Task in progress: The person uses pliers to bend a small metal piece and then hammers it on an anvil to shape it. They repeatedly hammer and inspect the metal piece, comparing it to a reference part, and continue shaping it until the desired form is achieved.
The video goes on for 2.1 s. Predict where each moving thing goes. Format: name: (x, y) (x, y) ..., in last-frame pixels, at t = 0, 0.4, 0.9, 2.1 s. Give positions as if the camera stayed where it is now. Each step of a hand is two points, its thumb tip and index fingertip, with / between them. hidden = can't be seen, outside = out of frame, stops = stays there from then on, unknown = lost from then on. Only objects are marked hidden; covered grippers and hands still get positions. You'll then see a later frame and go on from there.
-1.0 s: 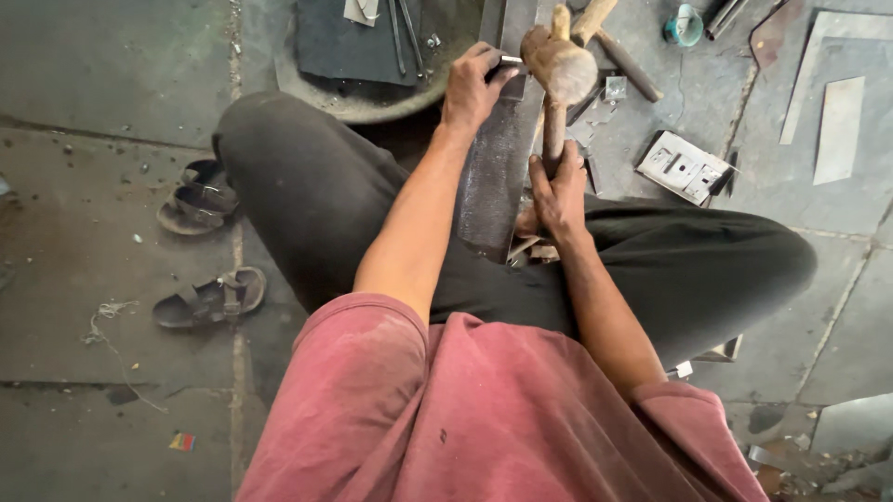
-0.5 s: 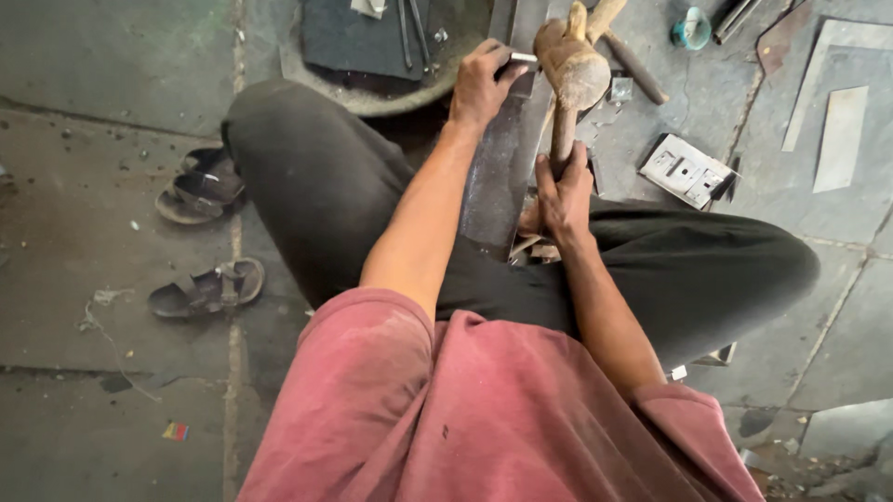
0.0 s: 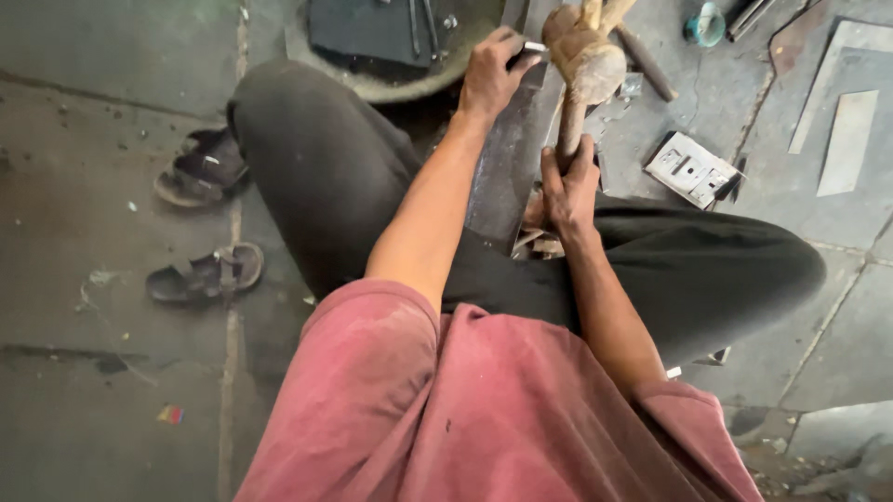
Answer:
wooden mallet: (583, 68) (562, 71) (524, 113) (511, 157)
small bent sheet metal piece: (532, 47) (523, 44) (499, 7) (510, 15)
left hand: (540, 55)/(533, 40) (535, 56)/(531, 38) (499, 0)/outside outside
right hand: (546, 148)/(566, 149) (544, 148)/(562, 150) (562, 178)/(577, 168) outside

